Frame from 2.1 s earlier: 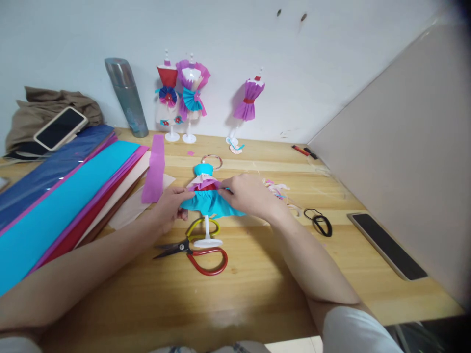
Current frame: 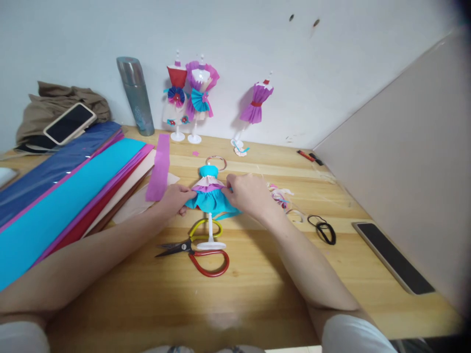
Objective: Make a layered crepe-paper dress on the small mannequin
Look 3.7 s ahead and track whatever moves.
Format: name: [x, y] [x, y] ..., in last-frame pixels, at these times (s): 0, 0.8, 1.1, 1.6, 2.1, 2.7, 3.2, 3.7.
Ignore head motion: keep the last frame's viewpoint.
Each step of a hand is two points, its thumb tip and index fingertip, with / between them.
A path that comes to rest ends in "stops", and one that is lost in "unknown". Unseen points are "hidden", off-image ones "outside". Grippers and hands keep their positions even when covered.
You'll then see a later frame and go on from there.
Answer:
left hand: [199, 193]/[192, 201] [199, 193]/[194, 202] [198, 192]/[193, 203] [194, 191]/[197, 196] [208, 190]/[208, 191] [199, 184]/[196, 192] [210, 210]/[209, 207] [205, 201]/[209, 193]

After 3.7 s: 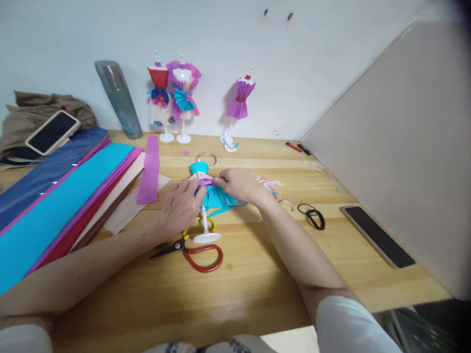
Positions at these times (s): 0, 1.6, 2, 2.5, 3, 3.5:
small mannequin in turquoise layered dress: [204, 189] [203, 189] [202, 180] [201, 166] [205, 161] [205, 160]
left hand: [196, 199]/[200, 192] [223, 218]/[204, 229] [219, 210]/[207, 219] [212, 199]/[202, 210] [204, 197]/[191, 205] [203, 197]/[195, 203]
right hand: [213, 178]/[220, 186] [216, 178]/[222, 186] [217, 177]/[223, 183] [225, 178]/[218, 172] [229, 172]/[223, 176] [238, 170]/[234, 174]

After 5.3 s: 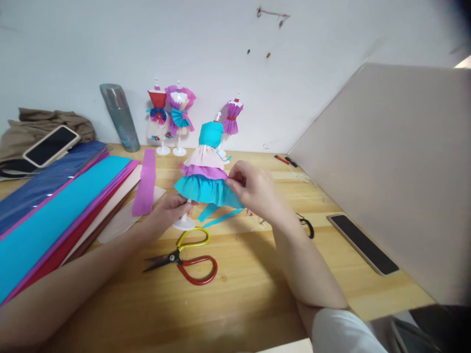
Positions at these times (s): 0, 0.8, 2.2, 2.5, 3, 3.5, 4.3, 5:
small mannequin in turquoise layered dress: [202, 173] [197, 170] [198, 174] [195, 175] [190, 172] [188, 172] [190, 174] [197, 177]
right hand: [229, 181]/[231, 183] [229, 192]/[231, 184] [214, 191]/[230, 190] [207, 191]/[224, 195] [213, 187]/[228, 195] [208, 192]/[223, 201] [216, 185]/[231, 195] [223, 181]/[237, 192]

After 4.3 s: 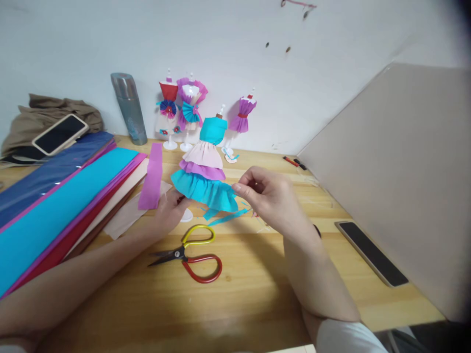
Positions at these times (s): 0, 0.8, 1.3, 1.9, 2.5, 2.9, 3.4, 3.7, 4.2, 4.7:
small mannequin in turquoise layered dress: [202, 171] [209, 174] [210, 177] [206, 178] [198, 194] [201, 200] [187, 193] stops
thin white tape roll: hidden hidden hidden hidden [226, 206] [220, 199] [209, 206] [193, 201] [166, 175] [161, 174]
left hand: [194, 195]/[189, 204] [200, 205]/[192, 212] [204, 214]/[195, 222] [205, 212]/[198, 220] [208, 210]/[206, 220] [213, 217]/[200, 237] [211, 233]/[207, 229] [210, 204]/[203, 221] [156, 148]/[170, 164] [160, 150]/[159, 169]
right hand: [229, 184]/[243, 195] [237, 180]/[250, 192] [233, 181]/[251, 196] [224, 189]/[241, 204] [214, 184]/[220, 190] [213, 197]/[214, 180] [205, 197]/[206, 189] [213, 202]/[207, 192] [199, 274]/[199, 276] [198, 255]/[187, 251]

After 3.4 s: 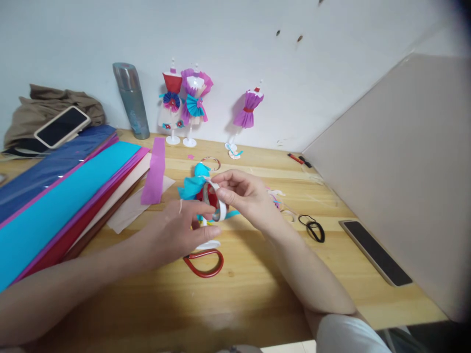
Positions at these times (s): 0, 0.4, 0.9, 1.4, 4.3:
scissors with red and yellow handles: [194, 259] [194, 259] [194, 259] [183, 251] [177, 210]
thin white tape roll: [214, 202] [199, 197] [169, 171] [160, 170] [135, 182]
left hand: [216, 229]/[211, 225] [215, 200]/[208, 217] [159, 141]/[174, 158] [164, 144]/[162, 163] [146, 170]/[149, 174]
right hand: [210, 193]/[211, 184] [219, 198]/[213, 187] [202, 269]/[202, 271] [201, 250]/[190, 246] [180, 188]/[157, 217]

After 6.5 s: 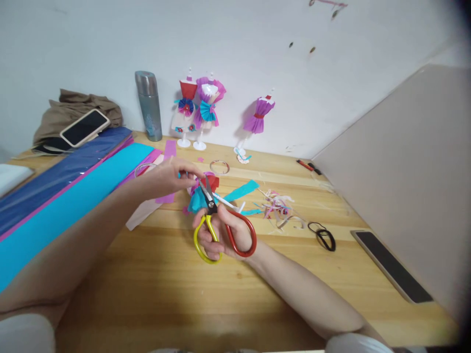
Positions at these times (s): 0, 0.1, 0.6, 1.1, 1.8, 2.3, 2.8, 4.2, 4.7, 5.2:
small mannequin in turquoise layered dress: [210, 185] [210, 185] [210, 185] [210, 185] [205, 190] [219, 180] [254, 150] [221, 191] [220, 189] [215, 197]
scissors with red and yellow handles: [214, 212] [214, 212] [200, 275] [199, 270] stops
left hand: [196, 181]/[201, 180] [200, 190]/[208, 189] [197, 191]/[201, 193] [191, 188]/[191, 189] [188, 173]/[186, 173] [196, 169]/[205, 162] [211, 183]/[216, 196] unknown
right hand: [216, 202]/[200, 225] [218, 203]/[200, 227] [195, 293]/[193, 265] [210, 226]/[207, 230] [203, 214]/[210, 217] [194, 202]/[201, 205] [205, 175]/[205, 179] [188, 202]/[193, 205] [203, 215]/[220, 222] [222, 187]/[217, 186]

